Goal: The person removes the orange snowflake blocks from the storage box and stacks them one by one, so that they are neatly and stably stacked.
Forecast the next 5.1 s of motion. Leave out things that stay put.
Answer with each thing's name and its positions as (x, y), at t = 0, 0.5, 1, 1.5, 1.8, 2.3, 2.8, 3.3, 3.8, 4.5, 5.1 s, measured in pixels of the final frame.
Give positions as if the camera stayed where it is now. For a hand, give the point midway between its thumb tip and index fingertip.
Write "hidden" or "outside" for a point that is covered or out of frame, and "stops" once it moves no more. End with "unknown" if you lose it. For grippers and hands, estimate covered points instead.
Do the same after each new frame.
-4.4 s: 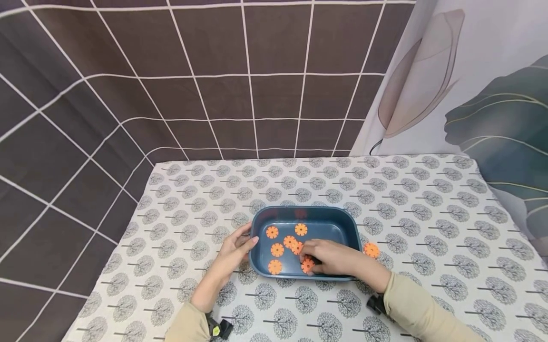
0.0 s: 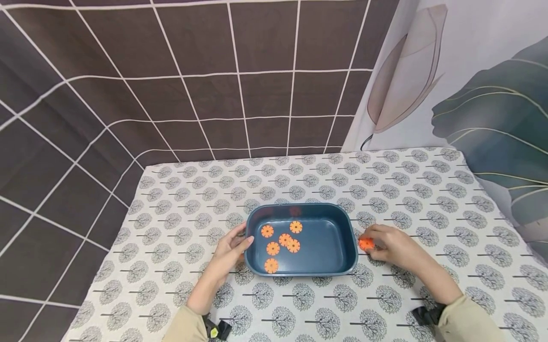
right hand: (368, 249) (368, 249) (371, 243) (371, 225) (357, 211) (333, 214) (315, 224) (309, 233) (295, 242) (293, 247) (294, 249)

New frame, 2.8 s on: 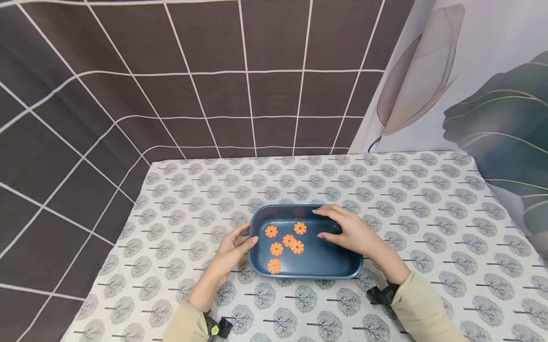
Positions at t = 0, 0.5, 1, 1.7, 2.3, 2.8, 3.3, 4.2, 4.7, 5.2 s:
orange snowflake block: (297, 247) (297, 247) (297, 247) (297, 246) (298, 246) (299, 246) (301, 245) (304, 242) (314, 237) (330, 235)
right hand: (319, 226) (313, 234) (299, 243) (296, 249) (298, 251) (299, 250) (299, 249) (303, 244) (314, 240) (332, 239)

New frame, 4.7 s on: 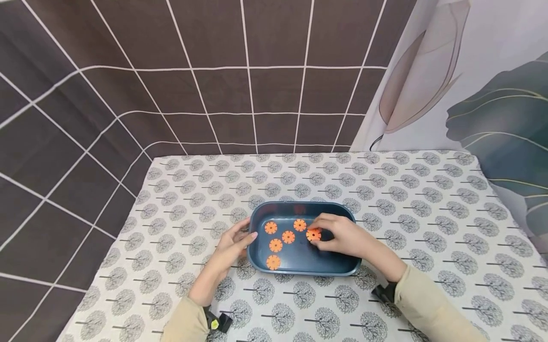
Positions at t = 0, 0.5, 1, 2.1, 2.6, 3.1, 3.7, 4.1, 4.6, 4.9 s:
orange snowflake block: (313, 235) (330, 232) (347, 234) (370, 237) (370, 242) (372, 244) stops
right hand: (314, 238) (331, 237) (350, 238) (374, 240) (373, 245) (374, 248) (373, 249) (373, 248) (373, 247) (373, 240)

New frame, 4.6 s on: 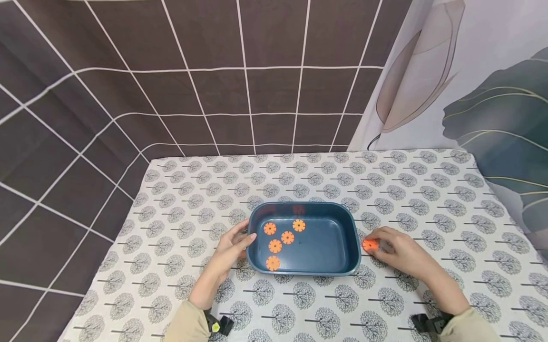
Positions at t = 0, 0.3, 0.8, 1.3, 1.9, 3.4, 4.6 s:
right hand: (372, 246) (372, 239) (366, 222) (351, 215) (327, 216) (300, 227) (300, 232)

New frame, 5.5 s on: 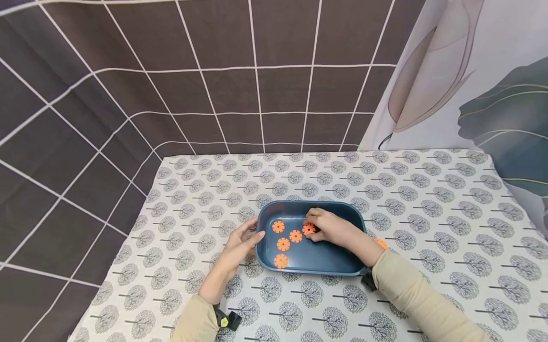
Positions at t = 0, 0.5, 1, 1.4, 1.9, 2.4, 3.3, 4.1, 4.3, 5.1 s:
orange snowflake block: (309, 229) (310, 224) (320, 225) (328, 233) (342, 231) (360, 232) (378, 239) (380, 244) stops
right hand: (308, 232) (309, 227) (320, 230) (330, 236) (345, 236) (362, 236) (380, 243) (381, 249) stops

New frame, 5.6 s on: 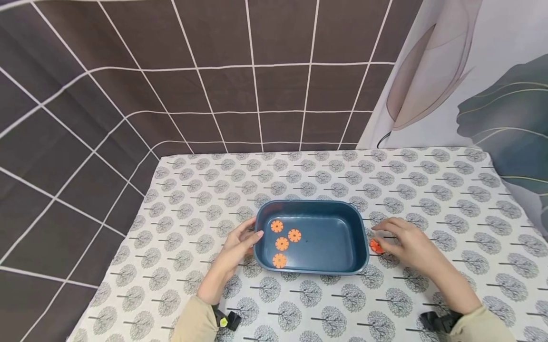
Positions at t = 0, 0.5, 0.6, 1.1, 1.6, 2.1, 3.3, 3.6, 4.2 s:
right hand: (380, 237) (366, 226) (361, 223) (327, 222) (311, 229) (300, 233) (296, 237) stops

